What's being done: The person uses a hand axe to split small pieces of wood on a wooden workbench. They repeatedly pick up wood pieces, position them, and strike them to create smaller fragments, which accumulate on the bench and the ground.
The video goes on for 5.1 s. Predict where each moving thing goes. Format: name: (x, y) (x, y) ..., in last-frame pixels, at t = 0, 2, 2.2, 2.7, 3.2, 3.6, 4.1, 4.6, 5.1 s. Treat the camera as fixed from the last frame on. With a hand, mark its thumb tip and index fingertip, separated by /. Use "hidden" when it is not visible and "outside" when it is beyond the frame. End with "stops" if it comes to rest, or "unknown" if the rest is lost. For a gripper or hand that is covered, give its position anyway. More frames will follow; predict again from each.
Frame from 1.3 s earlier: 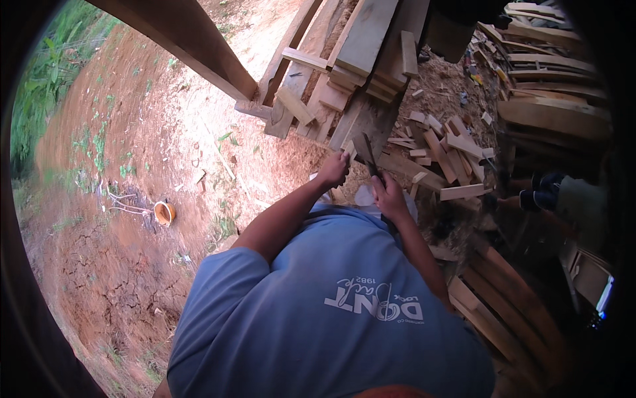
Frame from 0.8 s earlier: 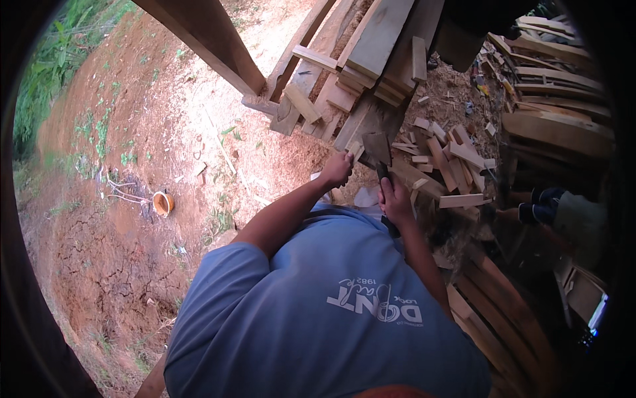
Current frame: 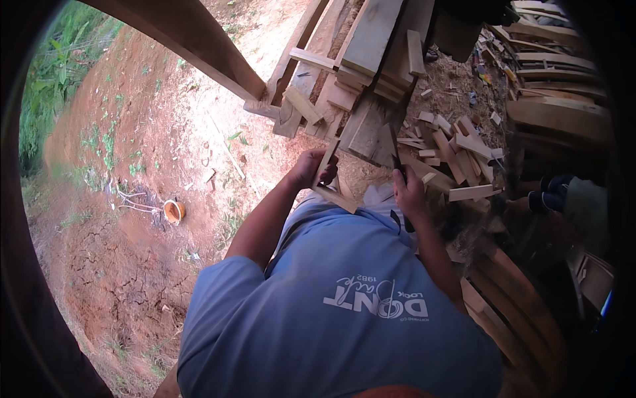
hand axe with dark handle: (394, 154) (374, 126) stops
L-shaped joined wooden piece: (326, 179) (287, 160) (314, 160) (349, 164) (349, 163) (349, 160) (355, 158) (365, 160) (370, 159)
short wooden slat: (303, 105) (345, 133) (369, 145) (365, 146) (360, 147) (358, 146) (363, 150) (370, 157) (376, 159)
left hand: (329, 150)/(327, 166) (276, 142)/(297, 152) (309, 139)/(326, 148) (354, 150)/(362, 155) (358, 143)/(362, 149) (356, 143)/(361, 148) (358, 145)/(363, 154) (366, 153)/(370, 159) (369, 155)/(374, 161)
right hand: (394, 171)/(395, 174) (347, 141)/(347, 128) (365, 155)/(366, 143) (369, 143)/(369, 132) (367, 146)/(366, 135) (366, 145)/(365, 135) (368, 149)/(366, 136) (374, 156)/(370, 140) (376, 157)/(373, 142)

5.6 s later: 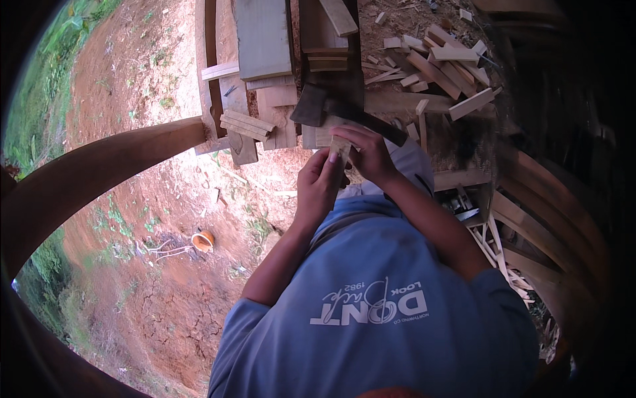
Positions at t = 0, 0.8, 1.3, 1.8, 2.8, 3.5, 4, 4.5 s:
L-shaped joined wooden piece: (338, 156) (339, 155) (346, 155) (338, 156) (333, 156) (327, 153) (321, 153) (322, 154)
short wooden slat: (345, 148) (346, 147) (354, 145) (346, 144) (337, 142) (331, 136) hidden hidden
left hand: (334, 154)/(344, 154) (336, 154)/(345, 154) (343, 152)/(349, 155) (335, 152)/(331, 138) (328, 147)/(330, 142) (326, 139)/(326, 134) (320, 139)/(320, 136) (322, 144)/(321, 139)
right hand: (347, 144)/(336, 131) (347, 145)/(334, 130) (353, 145)/(340, 127) (349, 143)/(337, 127) (340, 142)/(332, 127) (336, 139)/(329, 123) (366, 126)/(368, 104) (352, 119)/(349, 100)

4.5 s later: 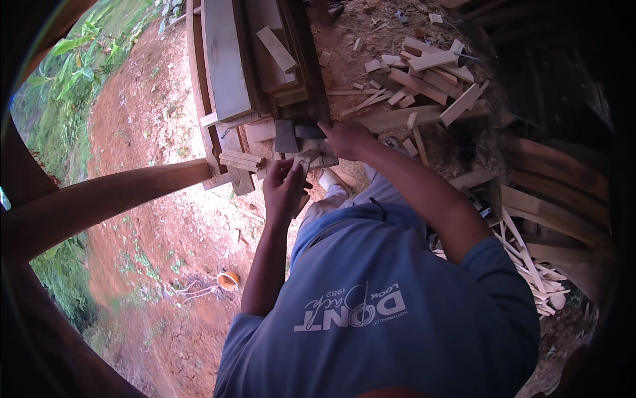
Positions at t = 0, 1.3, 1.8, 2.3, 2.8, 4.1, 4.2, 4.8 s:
hand axe with dark handle: (302, 133) (344, 153) (334, 148) (337, 141) (336, 143) (339, 144) (337, 143) (341, 150)
L-shaped joined wooden piece: (300, 173) (321, 157) (315, 148) (318, 144) (319, 147) (314, 158) (316, 156) (319, 149)
left hand: (298, 164)/(299, 161) (315, 151)/(316, 151) (313, 142)/(316, 144) (315, 141)/(317, 143) (314, 143)/(315, 144) (307, 159)/(315, 169) (309, 157)/(317, 168) (316, 151)/(323, 163)
right hand: (328, 140)/(325, 124) (370, 185)/(364, 186) (362, 180)/(360, 183) (362, 177)/(358, 180) (363, 179)/(361, 185) (364, 186)/(364, 177) (364, 186)/(363, 173) (363, 195)/(359, 175)

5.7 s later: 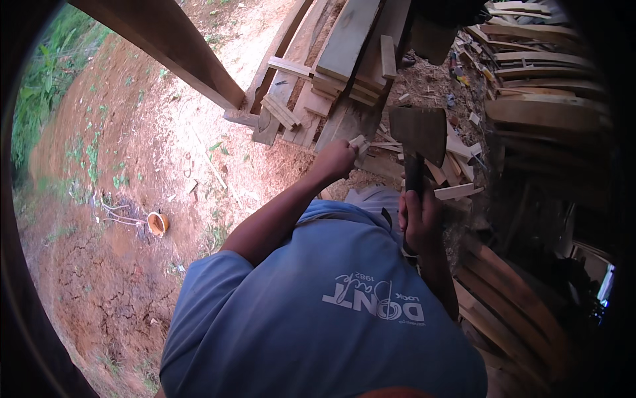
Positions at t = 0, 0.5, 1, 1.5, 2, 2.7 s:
hand axe with dark handle: (415, 149) (410, 154) (398, 156) (380, 156) (389, 151) (408, 142)
left hand: (356, 146)/(351, 161) (355, 146)/(351, 160) (354, 149)/(348, 165) (353, 164)/(348, 169) (352, 153)/(348, 167) (351, 149)/(346, 166)
right hand: (407, 189)/(402, 192) (403, 194)/(400, 184) (394, 198)/(394, 203) (380, 197)/(383, 190) (385, 192)/(385, 189) (399, 186)/(398, 178)

